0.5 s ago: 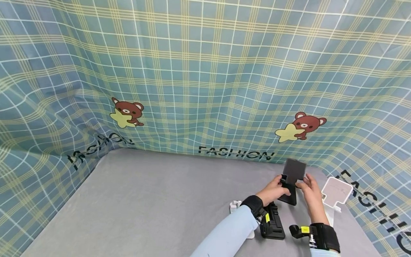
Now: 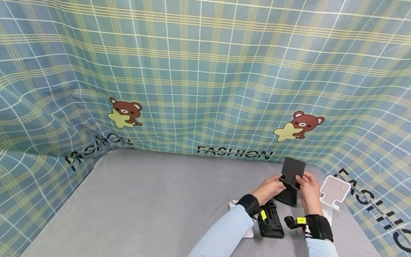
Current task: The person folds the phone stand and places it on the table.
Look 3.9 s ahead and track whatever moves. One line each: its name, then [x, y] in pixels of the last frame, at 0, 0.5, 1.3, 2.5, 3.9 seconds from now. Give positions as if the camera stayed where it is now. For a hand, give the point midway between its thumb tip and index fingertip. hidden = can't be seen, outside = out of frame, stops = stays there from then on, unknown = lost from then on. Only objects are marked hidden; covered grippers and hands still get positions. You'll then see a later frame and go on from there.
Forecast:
black folding phone stand: [291, 181] [276, 169] [231, 179] [224, 183] [227, 187]
left hand: [285, 182] [262, 169] [213, 182] [220, 196] [224, 200]
right hand: [301, 175] [285, 163] [239, 171] [232, 174] [226, 179]

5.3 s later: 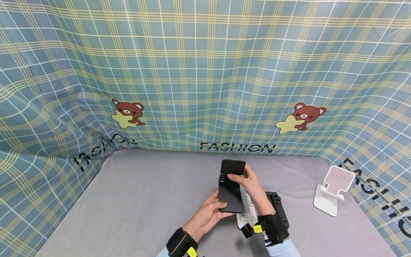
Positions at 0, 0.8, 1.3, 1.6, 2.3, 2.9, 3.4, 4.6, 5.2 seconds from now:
black folding phone stand: [231, 186] [226, 191] [219, 187] [220, 188] [221, 186] [221, 185] [222, 187] [219, 206] [219, 208]
left hand: [228, 197] [223, 195] [219, 190] [220, 190] [220, 189] [218, 185] [218, 190] [213, 206] [212, 206]
right hand: [232, 169] [226, 176] [223, 197] [223, 198] [231, 178] [232, 177] [231, 180] [227, 204] [227, 205]

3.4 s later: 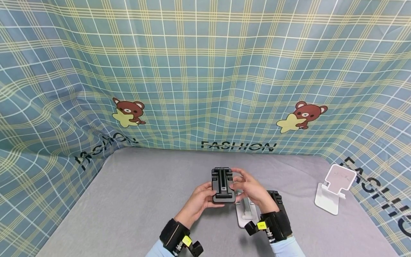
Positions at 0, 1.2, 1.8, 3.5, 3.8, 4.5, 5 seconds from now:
black folding phone stand: [223, 186] [221, 204] [221, 207] [218, 213] stops
white folding phone stand: [334, 189] [334, 189] [334, 189] hidden hidden [297, 169] [242, 178]
left hand: [219, 188] [214, 205] [213, 205] [213, 205] [213, 204] [205, 187] [219, 182]
right hand: [232, 178] [228, 203] [228, 204] unknown

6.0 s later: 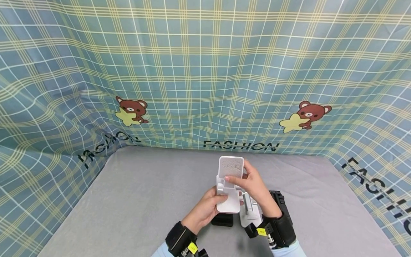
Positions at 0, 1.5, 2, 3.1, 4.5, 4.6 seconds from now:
white folding phone stand: [229, 185] [230, 189] [233, 192] [228, 196] [222, 189] [222, 189]
left hand: [229, 191] [232, 194] [235, 198] [230, 195] [223, 186] [223, 186]
right hand: [229, 170] [226, 176] [236, 163] [224, 182] [230, 175] [227, 178]

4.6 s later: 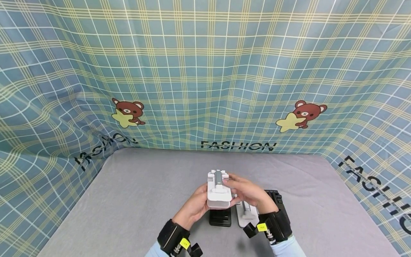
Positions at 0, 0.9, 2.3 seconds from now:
white folding phone stand: [219, 189] [219, 190] [204, 196]
left hand: [220, 186] [216, 187] [199, 195]
right hand: [225, 178] [226, 179] [209, 186]

